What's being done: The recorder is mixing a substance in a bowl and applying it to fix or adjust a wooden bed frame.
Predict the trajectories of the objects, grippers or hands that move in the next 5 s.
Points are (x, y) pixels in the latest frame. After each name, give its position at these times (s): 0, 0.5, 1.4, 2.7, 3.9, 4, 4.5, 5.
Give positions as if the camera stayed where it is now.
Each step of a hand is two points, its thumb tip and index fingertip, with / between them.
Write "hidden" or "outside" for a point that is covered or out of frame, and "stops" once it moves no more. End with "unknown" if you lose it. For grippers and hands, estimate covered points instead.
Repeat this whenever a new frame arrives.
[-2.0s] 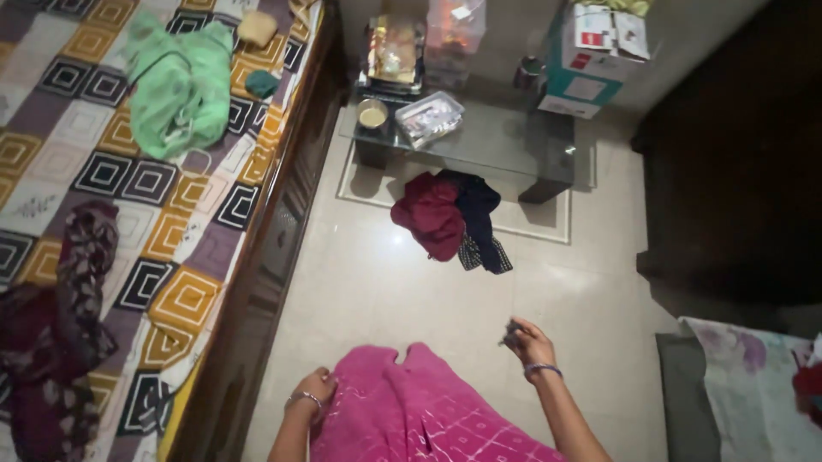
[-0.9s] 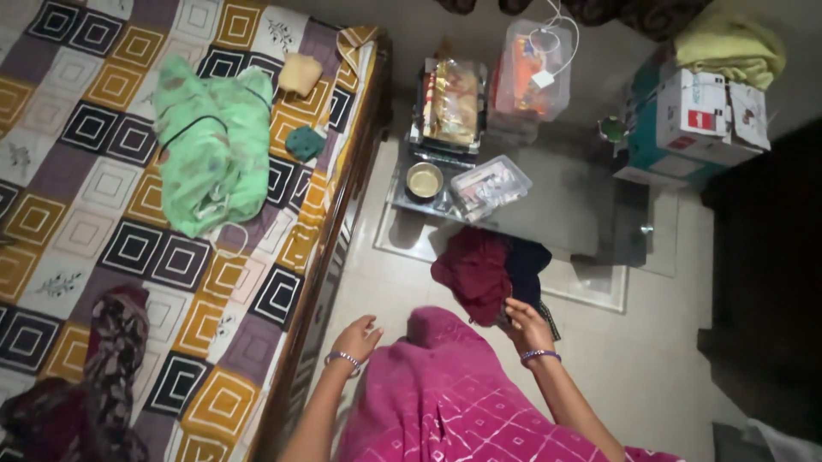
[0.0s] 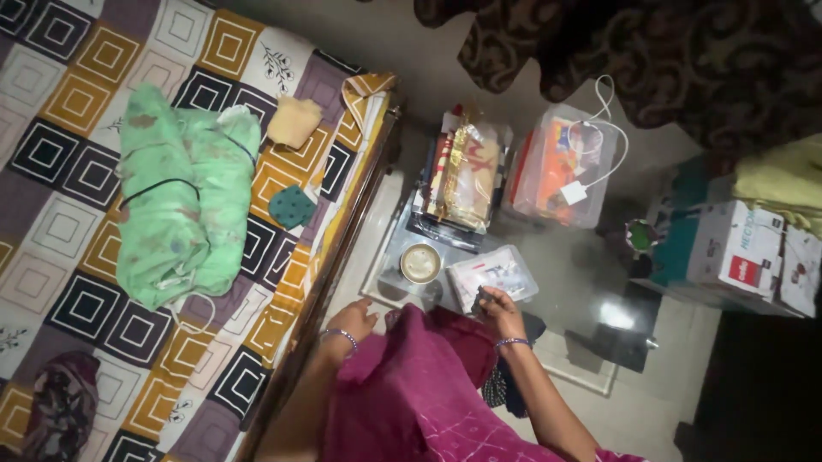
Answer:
small dark scrubbing rag: (483, 302) (450, 284) (409, 209) (404, 140) (452, 270) (451, 285) (467, 316) (470, 293)
small clear plastic box of medicine strips: (493, 277) (493, 277) (493, 277) (493, 277) (493, 277) (493, 277) (511, 283) (536, 275)
left hand: (376, 314)/(369, 298) (374, 228)/(368, 224) (385, 162)/(359, 150) (381, 157)/(359, 146) (386, 163)/(363, 154) (387, 163)/(365, 155) (386, 168)/(361, 150) (350, 248)/(336, 220)
right hand: (484, 302)/(484, 288) (450, 284)/(451, 272) (408, 208)/(409, 200) (402, 138)/(404, 130) (451, 272)/(452, 259) (449, 287)/(450, 275) (465, 314)/(473, 301) (469, 294)/(472, 287)

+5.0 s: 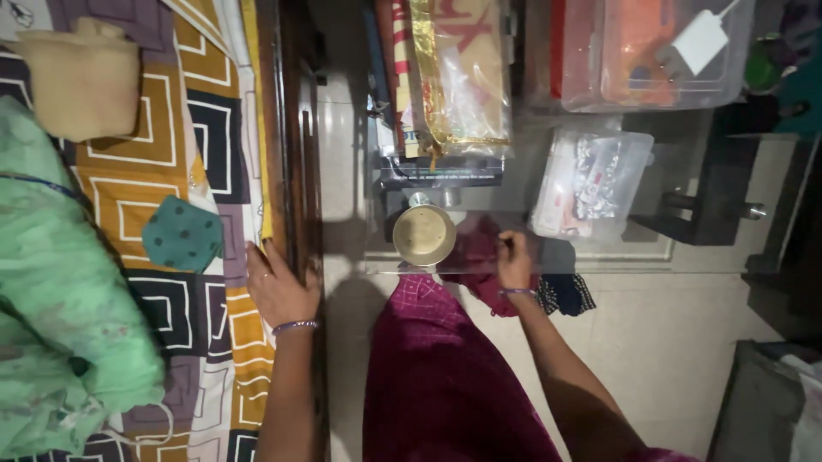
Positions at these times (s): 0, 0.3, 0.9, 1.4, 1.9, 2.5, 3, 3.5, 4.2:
small dark scrubbing rag: (505, 244) (472, 204) (476, 202) (476, 206) (477, 203) (474, 203) (473, 204) (477, 210) (459, 213)
right hand: (503, 244)/(505, 234) (465, 223)/(465, 204) (464, 218)/(466, 200) (465, 219)/(469, 201) (463, 218)/(467, 200) (462, 220)/(466, 201) (464, 220)/(465, 202) (468, 222)/(467, 209) (460, 219)/(457, 207)

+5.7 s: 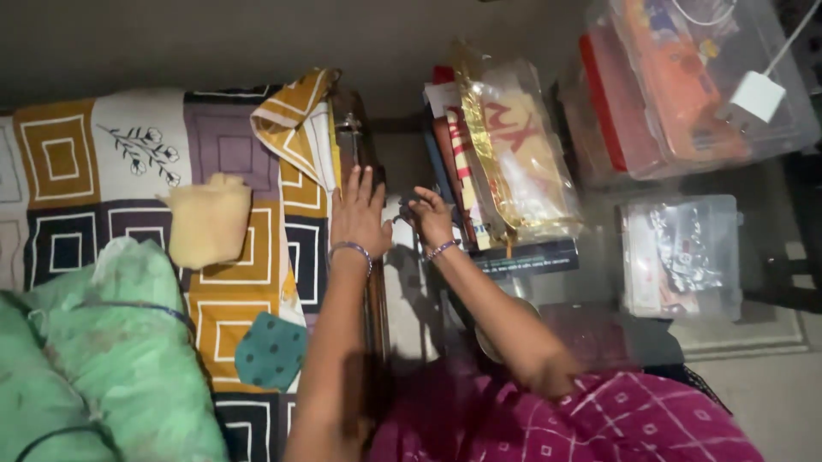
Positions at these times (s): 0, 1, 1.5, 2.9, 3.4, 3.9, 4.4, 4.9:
small dark scrubbing rag: (408, 209) (385, 198) hidden (374, 298) (370, 204) (373, 217) (378, 202) (375, 257)
left hand: (389, 225)/(379, 183) (385, 218)/(374, 192) (382, 205)/(373, 174) (364, 259)/(332, 227) (368, 273)/(335, 239) (371, 277)/(340, 244) (378, 276)/(346, 243) (363, 276)/(341, 249)
right hand: (411, 201)/(415, 188) (379, 185)/(374, 182) (378, 183)/(373, 181) (366, 298)/(364, 291) (367, 202)/(364, 192) (369, 220)/(365, 209) (377, 202)/(371, 190) (364, 252)/(368, 246)

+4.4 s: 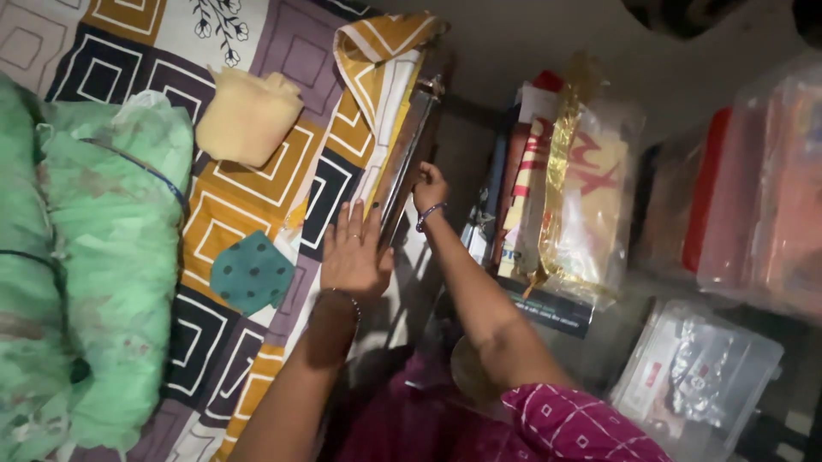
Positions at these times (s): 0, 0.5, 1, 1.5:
small dark scrubbing rag: (419, 178) (391, 230) (381, 290) (372, 297)
left hand: (388, 253)/(373, 206) (375, 247)/(366, 210) (375, 326)/(368, 282) (369, 379)/(358, 337)
right hand: (418, 177)/(418, 163) (384, 220)/(390, 216) (384, 279)/(373, 276) (361, 296)/(365, 289)

